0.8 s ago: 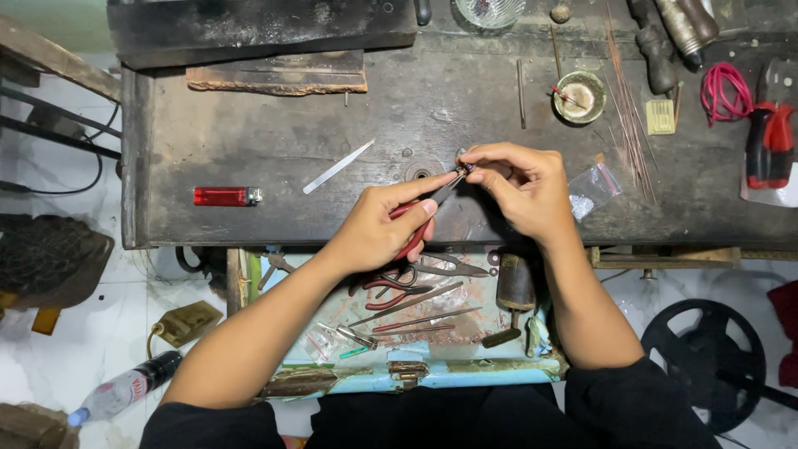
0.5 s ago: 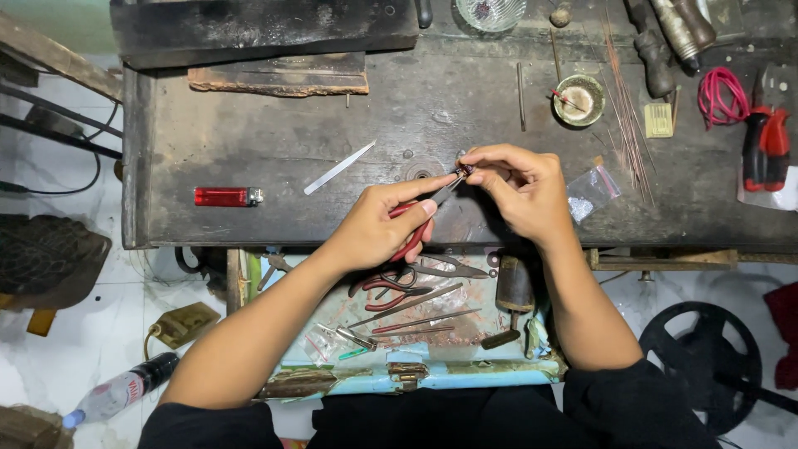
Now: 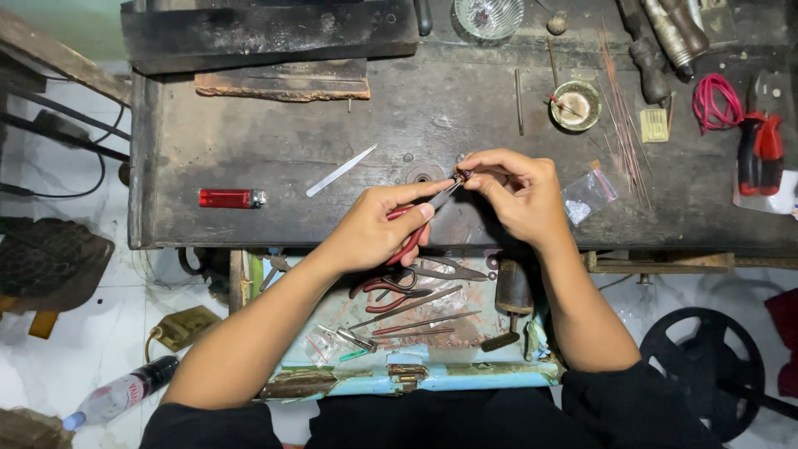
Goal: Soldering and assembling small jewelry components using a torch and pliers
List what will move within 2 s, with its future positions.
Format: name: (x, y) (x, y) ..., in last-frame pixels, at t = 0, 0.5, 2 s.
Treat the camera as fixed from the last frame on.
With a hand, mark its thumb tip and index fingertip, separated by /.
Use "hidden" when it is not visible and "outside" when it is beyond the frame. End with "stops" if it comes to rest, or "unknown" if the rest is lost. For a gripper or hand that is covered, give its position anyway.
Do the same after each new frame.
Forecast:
right hand: (461, 176)/(462, 165) (462, 186)/(465, 167) (474, 186)/(480, 168)

